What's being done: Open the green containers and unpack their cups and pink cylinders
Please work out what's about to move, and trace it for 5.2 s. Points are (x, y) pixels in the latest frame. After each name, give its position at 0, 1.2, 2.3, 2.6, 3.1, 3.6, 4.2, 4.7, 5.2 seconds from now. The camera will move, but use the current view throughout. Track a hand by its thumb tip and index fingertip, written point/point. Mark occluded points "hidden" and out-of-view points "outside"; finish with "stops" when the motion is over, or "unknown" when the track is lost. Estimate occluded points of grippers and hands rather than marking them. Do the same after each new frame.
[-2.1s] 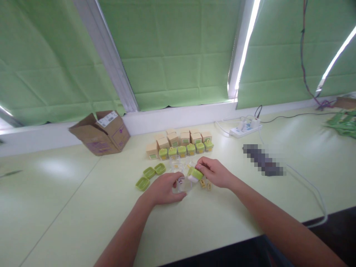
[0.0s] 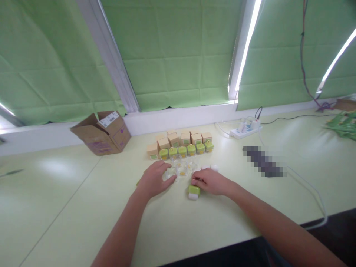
green container lid: (194, 191) (193, 190) (190, 183) (188, 182) (188, 182) (187, 183) (187, 184) (188, 181) (188, 180)
pale pink cylinder: (193, 197) (193, 196) (193, 189) (192, 184) (192, 183) (192, 183) (192, 188) (193, 181) (194, 179)
left hand: (175, 175)/(171, 169) (187, 195)/(189, 189) (186, 193)/(182, 193) (187, 187)/(183, 191) (188, 184)/(183, 192) (186, 185)/(184, 194) (185, 188)/(186, 195) (186, 182)/(184, 188) (190, 189)/(194, 177)
right hand: (193, 182)/(196, 186) (197, 181)/(200, 185) (195, 188)/(193, 181) (193, 194)/(187, 178) (192, 192)/(188, 180) (190, 191)/(188, 181) (190, 192)/(190, 185) (192, 186)/(190, 180) (192, 185)/(188, 175)

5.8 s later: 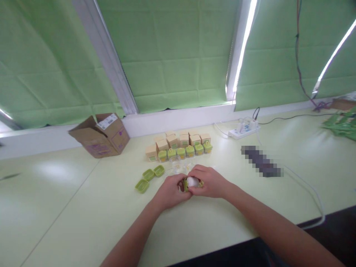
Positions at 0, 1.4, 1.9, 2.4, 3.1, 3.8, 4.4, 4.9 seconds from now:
green container lid: (187, 185) (179, 192) (177, 192) (177, 196) (172, 199) (172, 199) (173, 199) (176, 194)
left hand: (188, 192)/(191, 185) (176, 201)/(175, 190) (174, 201)/(174, 189) (174, 209)/(173, 193) (167, 182)/(164, 188) (164, 184)/(162, 189) (170, 215)/(177, 193) (175, 201)/(182, 185)
right hand: (192, 188)/(189, 180) (194, 187)/(192, 179) (190, 186)/(189, 180) (190, 187)/(191, 178) (202, 164)/(205, 171) (202, 166)/(206, 172) (201, 166)/(205, 172) (198, 173)/(201, 177)

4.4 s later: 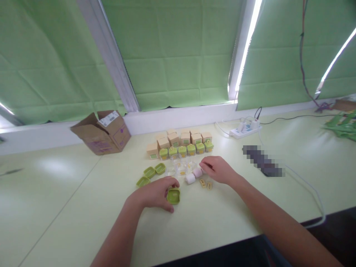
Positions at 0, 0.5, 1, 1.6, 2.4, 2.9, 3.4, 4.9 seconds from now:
green container lid: (174, 197) (177, 191) (186, 185) (188, 185) (187, 186) stops
left hand: (171, 212)/(178, 190) (175, 199)/(182, 183) (188, 194)/(189, 183) (191, 194)/(194, 183) (191, 195)/(192, 182) (193, 197)/(189, 191) (192, 196)/(190, 188) (188, 195)/(189, 189)
right hand: (202, 165)/(206, 171) (199, 172)/(202, 175) (193, 184)/(193, 184) (192, 187)/(196, 188) (191, 188)/(195, 190) (192, 191)/(193, 191) (192, 189)/(192, 191) (195, 189)/(193, 190)

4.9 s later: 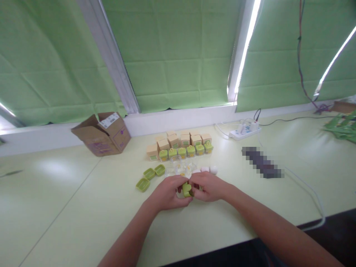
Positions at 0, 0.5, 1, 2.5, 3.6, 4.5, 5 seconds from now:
green container lid: (187, 190) (179, 181) (158, 175) (157, 178) stops
small yellow loop: hidden (195, 178) (200, 180) (203, 184) stops
left hand: (188, 197)/(189, 191) (177, 189)/(182, 175) (161, 180)/(159, 173) (161, 182)/(156, 178) (181, 188)/(178, 192) stops
right hand: (194, 190)/(193, 191) (201, 179)/(199, 180) (205, 180)/(207, 184) (201, 176)/(208, 179) (204, 166)/(208, 171) (208, 153)/(214, 144) (206, 152)/(212, 147)

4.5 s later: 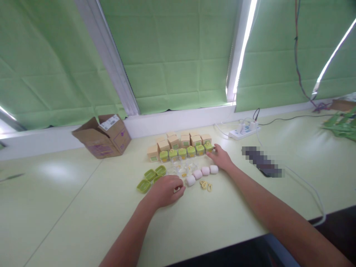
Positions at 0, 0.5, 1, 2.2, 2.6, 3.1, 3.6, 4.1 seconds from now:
green lid with pink cylinder: (209, 147) (209, 147) (210, 148) (190, 179) (188, 181) (188, 181) (187, 182) (190, 179)
clear plastic cup: (209, 152) (209, 152) (210, 153) (189, 186) (187, 187) stops
left hand: (182, 187)/(179, 192) (182, 188)/(179, 192) (183, 188)/(180, 193) (188, 191)/(187, 177) stops
right hand: (208, 153)/(214, 144) (207, 152)/(212, 147) (209, 153)/(212, 145) (189, 195)/(191, 177) (189, 183)/(191, 180) (191, 178)/(192, 179) (192, 178)/(191, 179) (194, 172)/(195, 175)

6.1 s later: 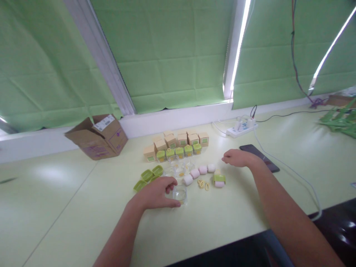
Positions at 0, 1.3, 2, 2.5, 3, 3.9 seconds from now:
green lid with pink cylinder: (219, 180) (219, 180) (219, 180) (219, 180) (219, 180) (202, 183)
clear plastic cup: (179, 196) (175, 189) (171, 180) (173, 183) stops
left hand: (178, 206)/(176, 190) (180, 196)/(178, 182) (175, 182)/(174, 174) (180, 183)/(180, 179) (182, 185)/(183, 184) (191, 194)/(191, 178)
right hand: (223, 160)/(228, 164) (222, 162)/(222, 164) (222, 163)/(221, 164) (221, 161)/(223, 164) (219, 182)/(223, 177) (207, 186)/(205, 180)

